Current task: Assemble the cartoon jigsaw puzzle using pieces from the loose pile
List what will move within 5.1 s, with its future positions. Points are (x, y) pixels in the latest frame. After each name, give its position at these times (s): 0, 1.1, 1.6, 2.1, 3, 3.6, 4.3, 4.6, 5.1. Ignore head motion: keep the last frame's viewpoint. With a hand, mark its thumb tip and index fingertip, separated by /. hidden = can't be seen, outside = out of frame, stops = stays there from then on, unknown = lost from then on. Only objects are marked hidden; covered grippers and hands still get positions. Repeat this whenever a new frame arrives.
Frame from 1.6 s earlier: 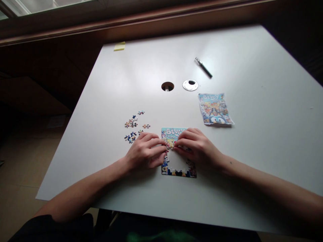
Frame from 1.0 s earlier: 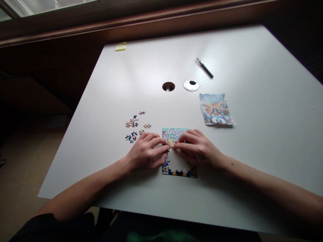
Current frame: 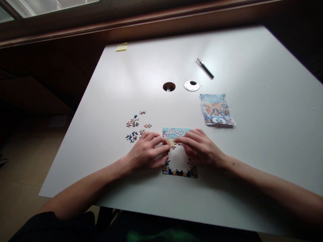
left hand: (166, 155)/(171, 149) (166, 155)/(171, 149) (166, 155)/(171, 149) (166, 155)/(171, 149) (165, 155)/(171, 149) (166, 155)/(172, 149) (134, 126)/(133, 123) (129, 129)/(130, 125) (125, 128)/(127, 124)
right hand: (185, 146)/(175, 144) (181, 149)/(177, 150) (181, 149)/(178, 150) (181, 149)/(178, 150) (181, 148)/(180, 150) (184, 144)/(178, 139) (191, 137)/(194, 130) stops

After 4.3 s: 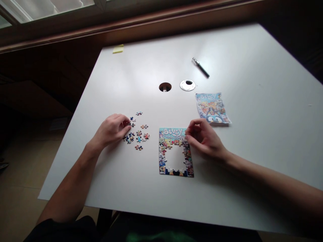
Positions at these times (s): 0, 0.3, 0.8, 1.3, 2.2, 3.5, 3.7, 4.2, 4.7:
orange and red jigsaw piece: (126, 125) (126, 125) (125, 125) (124, 125) (169, 153) (173, 149) (174, 145) stops
left hand: (130, 128)/(130, 124) (126, 130)/(127, 126) (122, 129)/(123, 125) (124, 128)/(121, 126) (164, 158)/(161, 162) (169, 156)/(169, 157) (167, 154)/(170, 153) (168, 154)/(171, 150) (168, 154)/(175, 148)
right hand: (186, 137)/(190, 129) (186, 138)/(189, 130) (186, 138)/(190, 130) (187, 138)/(188, 131) (175, 162)/(173, 156) (179, 152)/(178, 149) (182, 147)/(182, 145) (179, 147)/(178, 145) (181, 147)/(176, 145)

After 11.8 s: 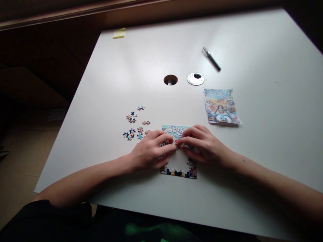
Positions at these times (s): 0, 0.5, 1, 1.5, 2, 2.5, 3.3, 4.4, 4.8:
orange and tan jigsaw piece: (146, 123) (146, 123) (146, 123) (146, 123) (146, 123) (146, 123) (146, 123) (151, 130) (188, 151)
left hand: (169, 153)/(176, 149) (169, 153)/(176, 149) (169, 153)/(177, 149) (169, 154)/(177, 148) (156, 154)/(153, 158) (125, 125)/(122, 128) (127, 126)/(131, 127) (153, 133)/(155, 133) (187, 157)/(189, 151)
right hand: (185, 147)/(178, 144) (185, 147)/(178, 144) (185, 147)/(178, 144) (186, 147)/(177, 146) (196, 133)/(195, 132) (203, 132)/(221, 138) (201, 135)/(223, 140) (195, 143)/(205, 146) (194, 156)/(192, 155)

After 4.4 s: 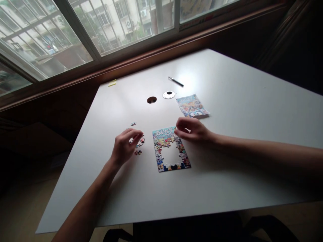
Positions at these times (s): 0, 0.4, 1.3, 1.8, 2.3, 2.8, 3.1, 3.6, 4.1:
orange and tan jigsaw piece: (142, 135) (171, 141) (164, 147) (170, 144) (171, 144) stops
left hand: (144, 137)/(146, 136) (171, 145)/(172, 141) (160, 151)/(168, 145) (165, 156)/(172, 148) (166, 156)/(172, 148) (167, 159)/(174, 150) (168, 160)/(174, 150) stops
right hand: (175, 133)/(183, 133) (176, 143)/(175, 143) (178, 139)/(179, 139) (180, 142)/(180, 143) (179, 141)/(180, 143) (179, 141)/(180, 143) (179, 140)/(179, 142) (180, 141)/(183, 146) (180, 141)/(182, 145)

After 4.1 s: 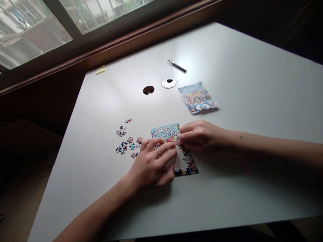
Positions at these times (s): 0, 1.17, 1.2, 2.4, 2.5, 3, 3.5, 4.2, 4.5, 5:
left hand: (171, 165)/(178, 152) (116, 138)/(118, 138) (117, 138)/(119, 137) (131, 149)/(141, 141) (131, 148)/(140, 141) (132, 146)/(137, 144) (127, 144)/(133, 139) (125, 141)/(130, 135) (127, 142)/(130, 138) (127, 143)/(130, 140)
right hand: (184, 142)/(186, 146) (188, 136)/(185, 137) (188, 137)/(186, 137) stops

